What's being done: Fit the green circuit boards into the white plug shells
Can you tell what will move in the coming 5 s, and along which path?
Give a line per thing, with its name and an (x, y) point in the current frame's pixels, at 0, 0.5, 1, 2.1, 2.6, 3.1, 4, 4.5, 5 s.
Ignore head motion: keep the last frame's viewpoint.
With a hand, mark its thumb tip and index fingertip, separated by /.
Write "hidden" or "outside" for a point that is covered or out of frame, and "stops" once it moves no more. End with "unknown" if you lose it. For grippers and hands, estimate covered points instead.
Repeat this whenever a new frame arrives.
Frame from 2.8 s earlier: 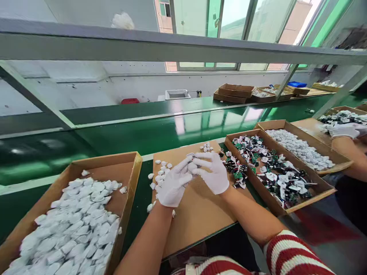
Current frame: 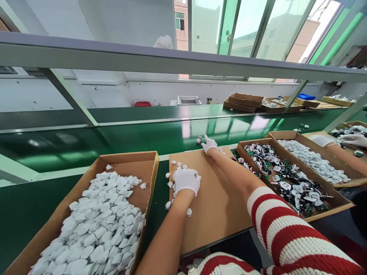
green circuit board with wired plug cap: hidden hidden hidden hidden hidden hidden (210, 171) (208, 173) (203, 164)
right hand: (199, 141)/(201, 138) (209, 156)/(211, 152) (201, 161)/(195, 164) (202, 169)/(199, 168) (223, 156)/(228, 151) (221, 156)/(218, 152) (212, 159)/(210, 157) (214, 159)/(213, 159) (207, 164)/(207, 159)

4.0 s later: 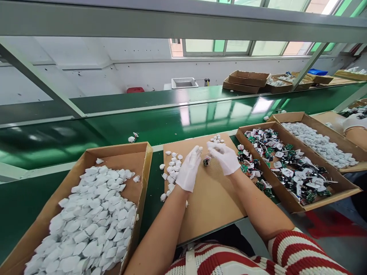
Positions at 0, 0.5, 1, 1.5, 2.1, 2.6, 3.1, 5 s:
green circuit board with wired plug cap: (206, 161) (204, 163) (198, 154) (201, 157) (198, 155) (192, 153) (192, 153) (196, 153)
white plug shell: hidden hidden hidden hidden (213, 161) (210, 150) (209, 154) (201, 154)
left hand: (196, 154)/(202, 146) (208, 165)/(209, 161) (196, 154)/(198, 147) (202, 158)/(203, 149) (195, 153)/(195, 150) (186, 153)/(190, 146) (189, 153)/(192, 147) (199, 158)/(198, 151)
right hand: (207, 149)/(206, 146) (209, 148)/(209, 148) (202, 154)/(203, 148) (202, 157)/(203, 151) (207, 148)/(205, 148) (212, 147)/(209, 141) (210, 148)/(201, 148) (201, 158)/(198, 147)

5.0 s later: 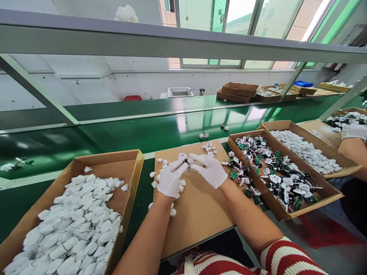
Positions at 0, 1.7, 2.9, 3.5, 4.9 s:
right hand: (191, 165)/(187, 155) (193, 163)/(190, 162) (191, 163)/(188, 163) (189, 167)/(186, 166) (187, 169)/(186, 162)

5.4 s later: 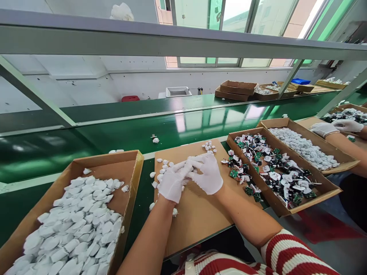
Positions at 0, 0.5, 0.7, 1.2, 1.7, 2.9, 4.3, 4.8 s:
right hand: (186, 170)/(184, 165) (185, 172)/(184, 165) (185, 171)/(184, 164) (186, 168)/(187, 152) (188, 167)/(186, 162) unknown

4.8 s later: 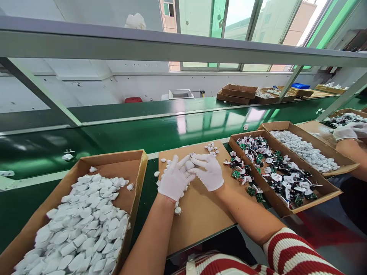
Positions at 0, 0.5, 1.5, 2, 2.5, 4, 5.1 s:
left hand: (183, 157)/(191, 156) (196, 167)/(198, 161) (190, 162)/(192, 159) stops
right hand: (188, 167)/(187, 164) (190, 172)/(190, 163) (187, 170)/(190, 153) (189, 167)/(191, 159) (190, 167)/(189, 162) (195, 163)/(192, 161) (190, 169)/(193, 149)

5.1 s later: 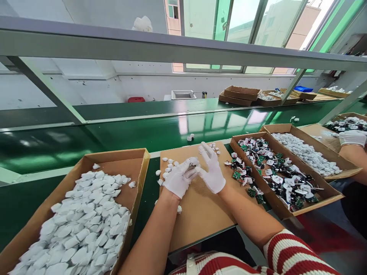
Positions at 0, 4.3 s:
right hand: (191, 168)/(195, 148) (205, 178)/(203, 173)

